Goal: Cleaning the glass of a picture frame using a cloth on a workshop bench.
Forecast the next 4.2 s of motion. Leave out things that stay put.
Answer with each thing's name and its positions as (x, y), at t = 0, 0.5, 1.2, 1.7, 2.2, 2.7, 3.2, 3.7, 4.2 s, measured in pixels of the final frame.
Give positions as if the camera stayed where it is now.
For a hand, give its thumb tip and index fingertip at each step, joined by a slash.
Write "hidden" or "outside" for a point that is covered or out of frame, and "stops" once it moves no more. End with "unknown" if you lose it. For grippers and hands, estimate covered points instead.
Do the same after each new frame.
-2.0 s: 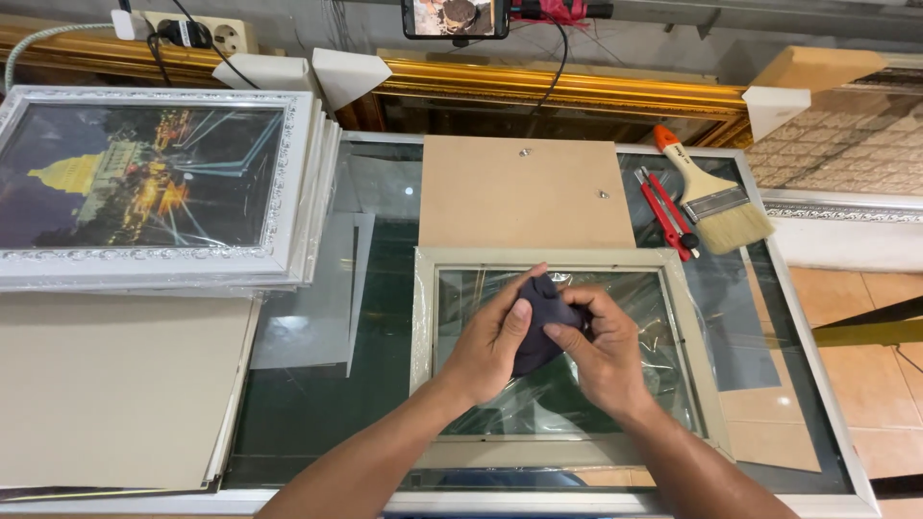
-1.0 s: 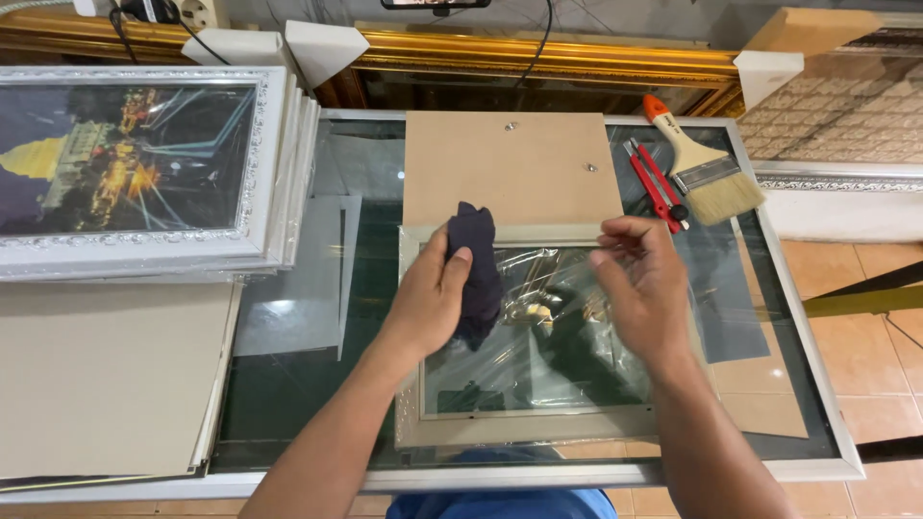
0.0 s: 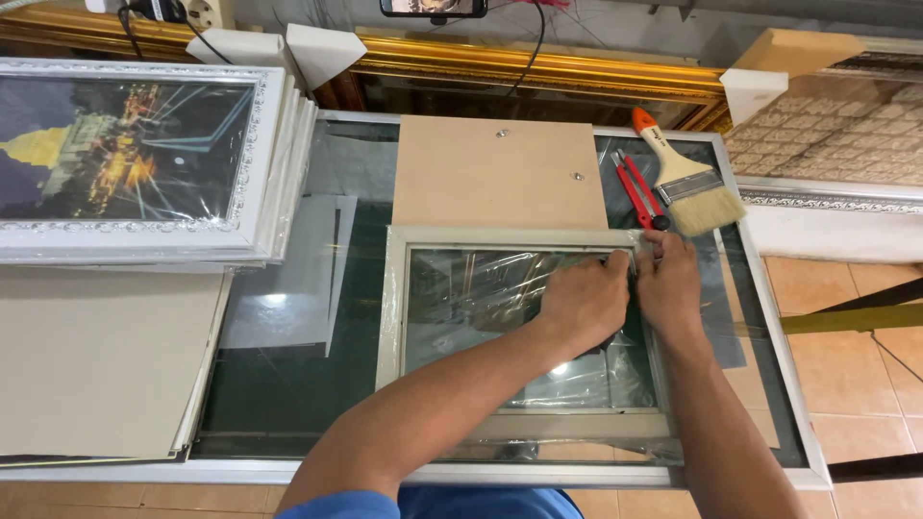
dark navy cleaning cloth: (606, 334) (436, 301) (571, 328) (491, 316) (574, 335) (513, 299) (615, 299) (615, 381) (569, 265)
left hand: (617, 279)/(609, 272) (433, 269)/(418, 270) (585, 285)/(566, 283) (496, 285)/(474, 283) (590, 291)/(568, 289) (518, 272)/(498, 270) (632, 253)/(623, 251) (631, 358)/(627, 345) (566, 295)/(552, 264)
right hand: (639, 257)/(645, 238) (642, 263)/(632, 235) (641, 263)/(633, 232) (644, 261)/(635, 232) (641, 265)/(636, 234) (647, 260)/(644, 232) (655, 264)/(641, 232) (649, 264)/(638, 233) (567, 287)/(594, 217)

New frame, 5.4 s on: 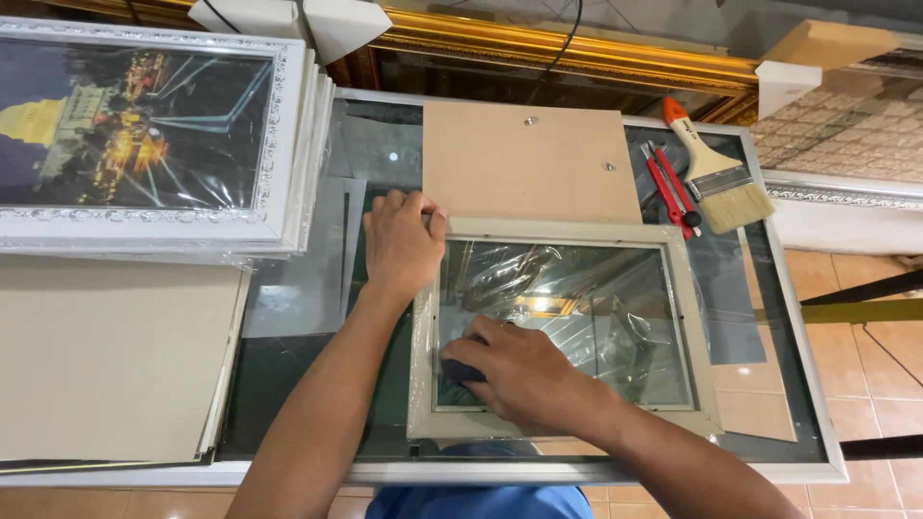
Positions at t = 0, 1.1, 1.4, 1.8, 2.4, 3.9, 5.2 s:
dark navy cleaning cloth: (463, 363) (615, 344) (546, 318) (561, 298) (449, 250) (650, 349) (458, 312)
right hand: (472, 386)/(450, 358) (614, 358)/(607, 323) (545, 333)/(544, 296) (560, 310)/(561, 283) (454, 266)/(459, 236) (651, 367)/(636, 328) (448, 338)/(458, 290)

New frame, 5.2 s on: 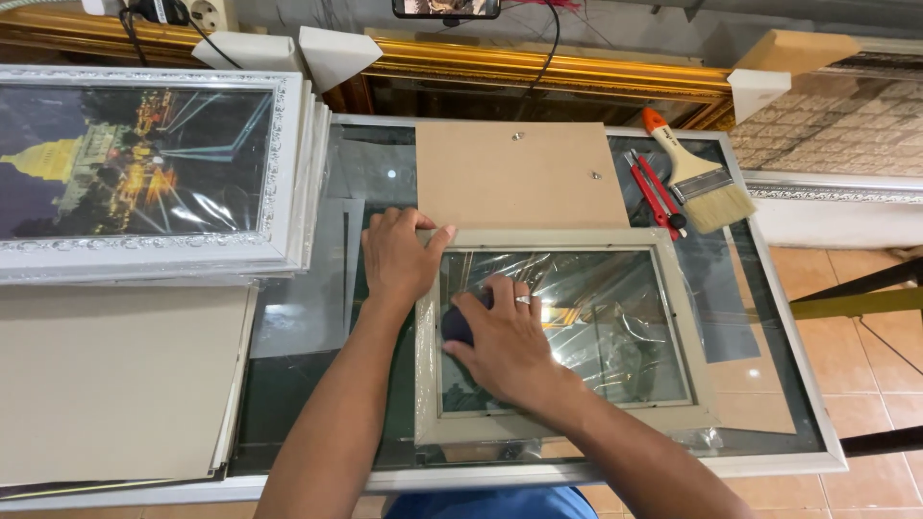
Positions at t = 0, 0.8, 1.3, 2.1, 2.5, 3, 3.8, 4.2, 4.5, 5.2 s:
dark navy cleaning cloth: (460, 323) (457, 286) (594, 270) (627, 270) (451, 267) (618, 266) (552, 297) (507, 278) (471, 262) (627, 333)
left hand: (451, 232)/(429, 233) (453, 232)/(429, 233) (450, 233)/(429, 236) (439, 227)/(427, 236) (438, 227)/(426, 233) (437, 226)/(425, 234) stops
right hand: (451, 348)/(458, 302) (461, 309)/(467, 268) (591, 285)/(615, 265) (625, 282)/(643, 260) (464, 287)/(473, 257) (616, 283)/(636, 260) (552, 313)/(559, 284) (510, 294)/(520, 266) (476, 278)/(482, 249) (624, 351)/(631, 311)

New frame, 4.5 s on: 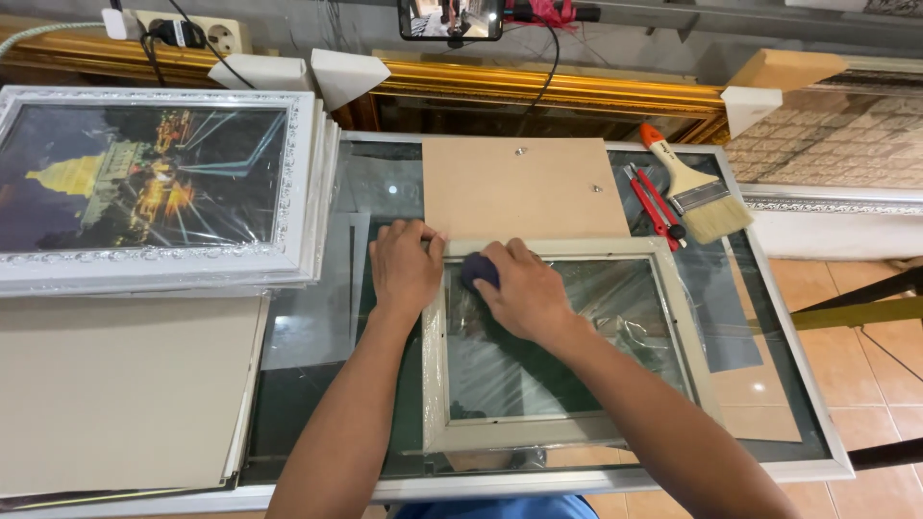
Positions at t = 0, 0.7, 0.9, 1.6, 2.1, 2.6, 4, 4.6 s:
dark navy cleaning cloth: (479, 271) (633, 341) (549, 317) (603, 295) (464, 320) (655, 371) (569, 344) (458, 305)
right hand: (484, 286)/(490, 259) (631, 358)/(636, 319) (550, 338)/(567, 311) (604, 311)/(626, 291) (471, 335)/(463, 306) (671, 391)/(642, 363) (577, 360)/(558, 333) (464, 319)/(467, 292)

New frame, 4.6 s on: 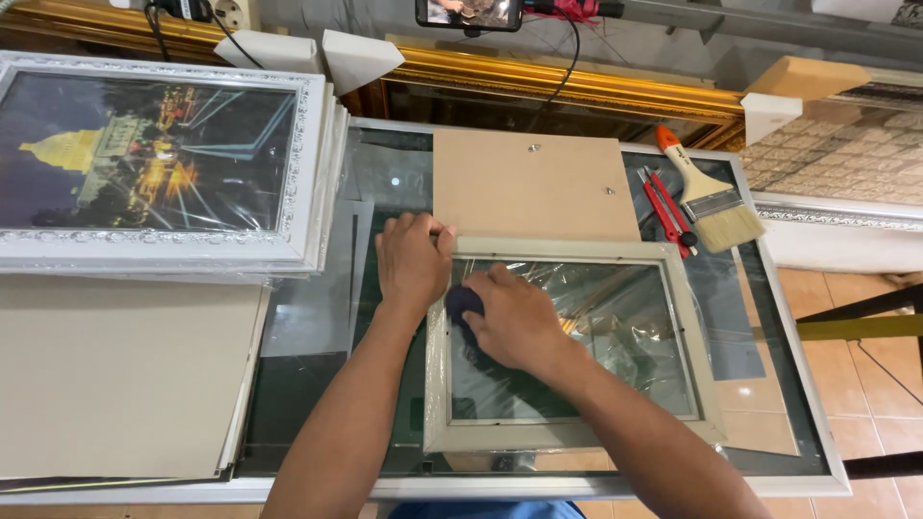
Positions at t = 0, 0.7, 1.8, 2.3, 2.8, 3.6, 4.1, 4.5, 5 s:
dark navy cleaning cloth: (463, 304) (467, 286) (550, 302) (537, 301) (543, 305) (469, 278) (513, 280) (547, 282) hidden
left hand: (454, 231)/(440, 239) (449, 235)/(437, 242) (553, 307)/(541, 247) (538, 303)/(522, 270) (547, 312)/(534, 265) (470, 262)/(456, 258) (635, 279)/(628, 272) (546, 292)/(530, 275) (631, 295)/(620, 290)
right hand: (469, 320)/(473, 292) (479, 299)/(475, 270) (546, 318)/(552, 281) (547, 335)/(565, 281) (571, 341)/(533, 306) (668, 262)/(667, 247) (680, 263)/(663, 247) (663, 269)/(664, 245) (662, 276)/(662, 246)

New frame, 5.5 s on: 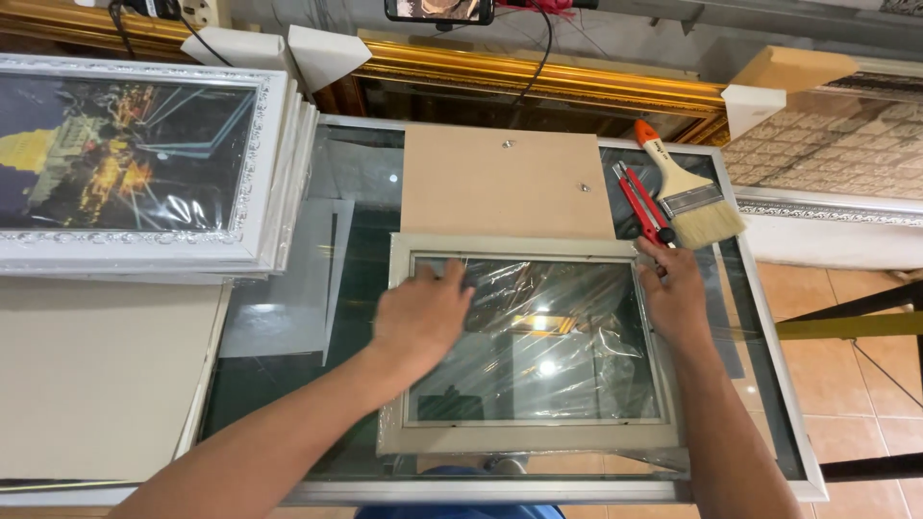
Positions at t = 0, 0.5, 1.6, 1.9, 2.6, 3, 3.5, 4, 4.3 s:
dark navy cleaning cloth: hidden hidden (626, 404) (456, 394) (609, 333) (604, 313) (599, 290) hidden hidden
left hand: (466, 290)/(449, 280) (592, 280)/(585, 275) (618, 412)/(624, 398) (434, 415)/(469, 404) (609, 357)/(613, 336) (462, 313)/(447, 301) (612, 314)/(601, 300) (483, 295)/(466, 283) (635, 285)/(617, 278)

